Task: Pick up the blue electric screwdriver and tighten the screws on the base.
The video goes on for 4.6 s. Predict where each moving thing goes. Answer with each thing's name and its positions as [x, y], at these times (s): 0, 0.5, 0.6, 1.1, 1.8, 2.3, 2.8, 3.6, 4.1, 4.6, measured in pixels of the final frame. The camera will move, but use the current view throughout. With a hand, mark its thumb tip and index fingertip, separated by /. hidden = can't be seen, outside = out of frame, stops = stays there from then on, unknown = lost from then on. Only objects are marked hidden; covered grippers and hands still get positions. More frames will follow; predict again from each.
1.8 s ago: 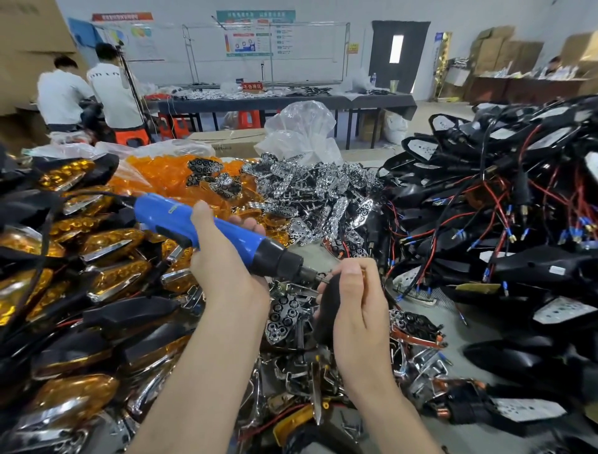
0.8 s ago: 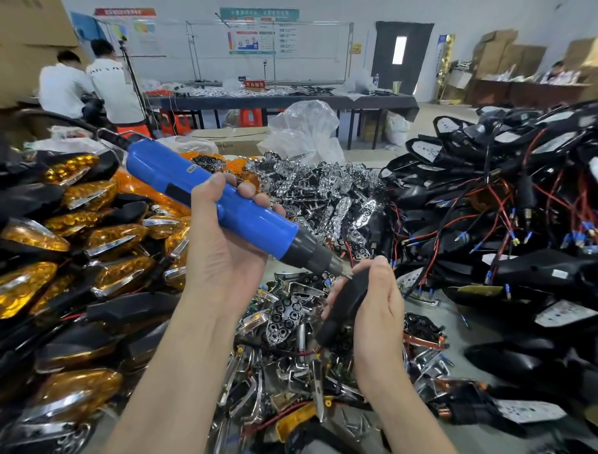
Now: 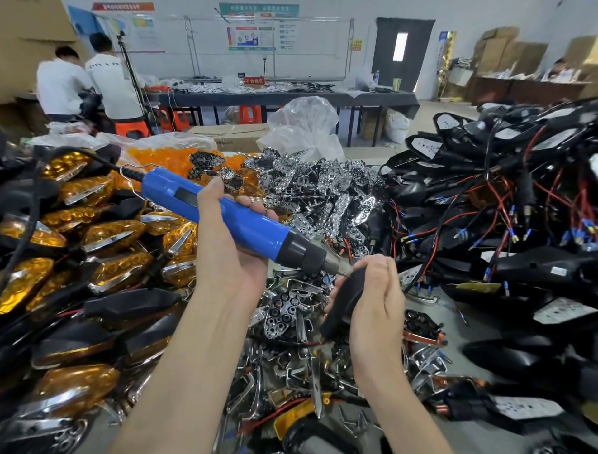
blue electric screwdriver: [234, 223] [234, 225] [234, 226] [168, 233] [153, 299] [35, 295] [82, 307] [107, 312] [160, 328] [208, 321]
assembled amber turn signal light: [346, 300] [345, 299] [344, 300] [352, 280] [373, 308] [342, 377] [320, 373] [317, 362] [342, 342] [321, 288]
left hand: [225, 177]/[236, 198] [226, 180]/[238, 203] [226, 180]/[237, 204] [134, 202]/[160, 203] [113, 264]/[144, 274] [23, 252]/[46, 265] [83, 269]/[95, 275] [115, 275]/[123, 290] [152, 304]/[156, 316] [211, 340]/[212, 322]
right hand: [372, 258]/[348, 273] [371, 257]/[348, 273] [370, 259]/[347, 273] [384, 254]/[350, 243] [411, 265]/[361, 267] [350, 333]/[320, 357] [329, 325]/[293, 358] [332, 329]/[290, 348] [338, 300]/[323, 306] [345, 260]/[323, 241]

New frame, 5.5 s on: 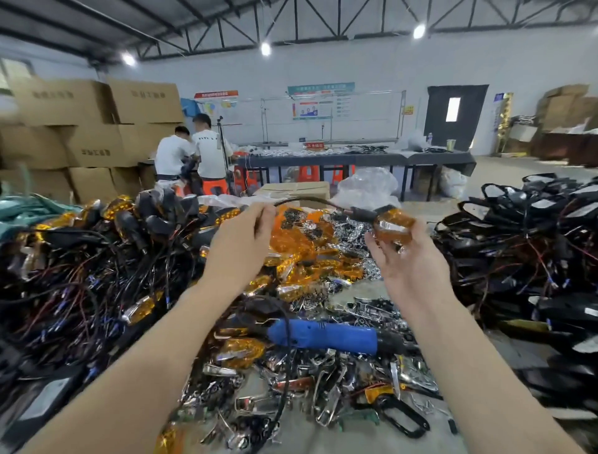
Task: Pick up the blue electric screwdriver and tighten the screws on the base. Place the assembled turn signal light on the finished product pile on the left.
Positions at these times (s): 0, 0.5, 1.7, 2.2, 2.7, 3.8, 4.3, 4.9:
assembled amber turn signal light: [391, 225] [253, 215] [219, 201] stops
loose amber lens: hidden hidden hidden hidden hidden hidden [388, 278] [394, 293]
left hand: [270, 207]/[276, 214] [130, 222]/[144, 225] [387, 320]/[389, 299] [439, 389]/[426, 349] [403, 304]/[409, 303] [372, 277]/[370, 277] [377, 260]/[384, 263] [399, 274]/[396, 287]
right hand: [410, 219]/[392, 215] [244, 206]/[240, 204] [398, 267]/[395, 253] [435, 334]/[427, 312] [410, 292]/[399, 290] [434, 287]/[420, 283] [415, 272]/[397, 277] [400, 282]/[398, 274]

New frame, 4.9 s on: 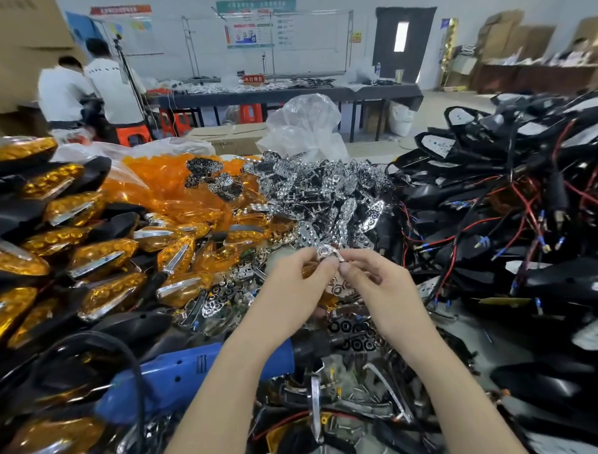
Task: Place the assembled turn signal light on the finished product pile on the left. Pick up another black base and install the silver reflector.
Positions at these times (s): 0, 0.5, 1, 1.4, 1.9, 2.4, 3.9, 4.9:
silver reflector: [334, 267] [330, 271] [339, 268] [324, 240] [321, 240] [330, 244] [401, 310] [345, 340]
black base with white LED board and wires: hidden hidden hidden hidden hidden hidden [382, 240] [434, 261]
left hand: [336, 253]/[333, 271] [330, 254]/[323, 278] [338, 250]/[331, 267] [318, 222]/[316, 249] [313, 224]/[314, 249] [323, 225]/[317, 256] [415, 302]/[394, 303] [365, 334]/[337, 340]
right hand: [339, 263]/[335, 254] [336, 272]/[332, 263] [362, 267]/[347, 265] [455, 231]/[453, 211] [524, 127]/[549, 100] [504, 156]/[527, 148] [396, 237]/[345, 255] [432, 249]/[412, 245]

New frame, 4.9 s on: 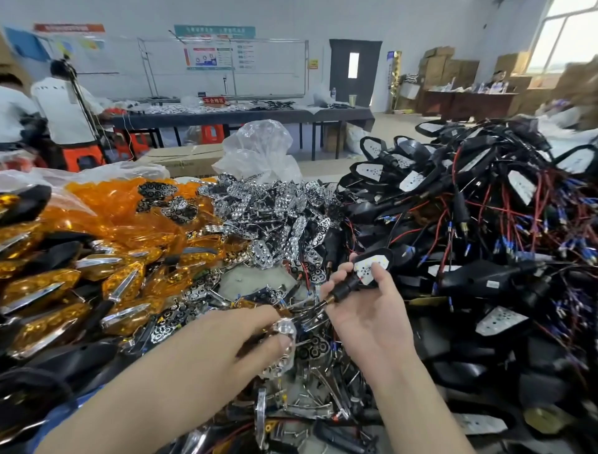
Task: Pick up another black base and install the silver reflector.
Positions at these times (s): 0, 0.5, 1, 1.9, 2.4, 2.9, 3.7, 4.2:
silver reflector: [279, 348] [182, 335] [63, 319] [260, 311] [231, 310] [235, 333] [254, 324] [261, 322]
black base with white LED board and wires: [366, 271] [355, 278] [357, 277] [303, 301] [282, 310] [282, 310] [275, 317] [280, 326]
right hand: [365, 260]/[347, 257] [354, 269]/[329, 274] [352, 263]/[337, 263] [293, 277]/[277, 294] [272, 289]/[260, 299] [274, 291]/[255, 295] [274, 286]/[243, 300] [268, 291]/[245, 296]

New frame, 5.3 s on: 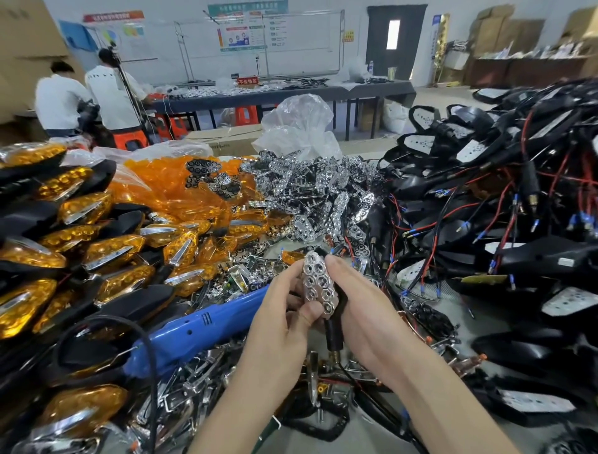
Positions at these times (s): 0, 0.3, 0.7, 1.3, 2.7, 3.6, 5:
left hand: [319, 301]/[314, 264] [318, 300]/[313, 261] [316, 300]/[322, 280] [316, 310]/[319, 286] [331, 299]/[315, 253] [325, 300]/[316, 260] [323, 298]/[320, 264]

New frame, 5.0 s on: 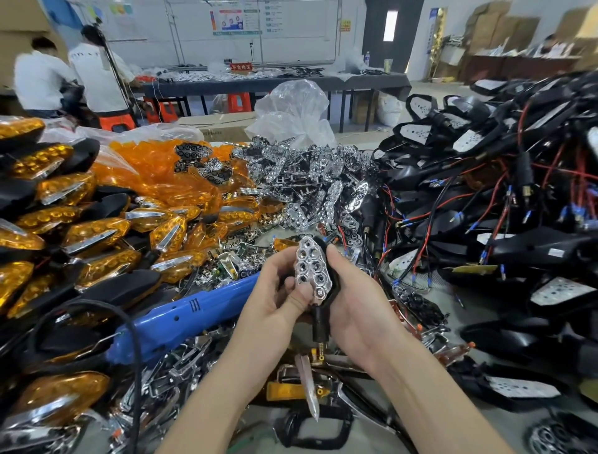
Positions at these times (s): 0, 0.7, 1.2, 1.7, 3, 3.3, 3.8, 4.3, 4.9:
silver reflector: [313, 269] [279, 262] [292, 300] [347, 330] [284, 300] [284, 300] stops
black base with white LED board and wires: [324, 281] [331, 275] [374, 246] [399, 242] [367, 249] [368, 249] [368, 249] [364, 250] [363, 251]
left hand: [315, 285]/[314, 251] [278, 268]/[275, 269] [288, 286]/[297, 307] [366, 331]/[357, 311] [299, 294]/[297, 290] [299, 292]/[299, 290] [299, 289]/[299, 290] [301, 286]/[306, 282] [299, 286]/[304, 282]
right hand: [320, 246]/[289, 252] [335, 240]/[308, 246] [373, 226]/[363, 220] [408, 223]/[394, 219] [382, 225]/[371, 220] [381, 225]/[371, 222] [382, 226]/[372, 222] [377, 227]/[368, 221] [374, 230]/[368, 223]

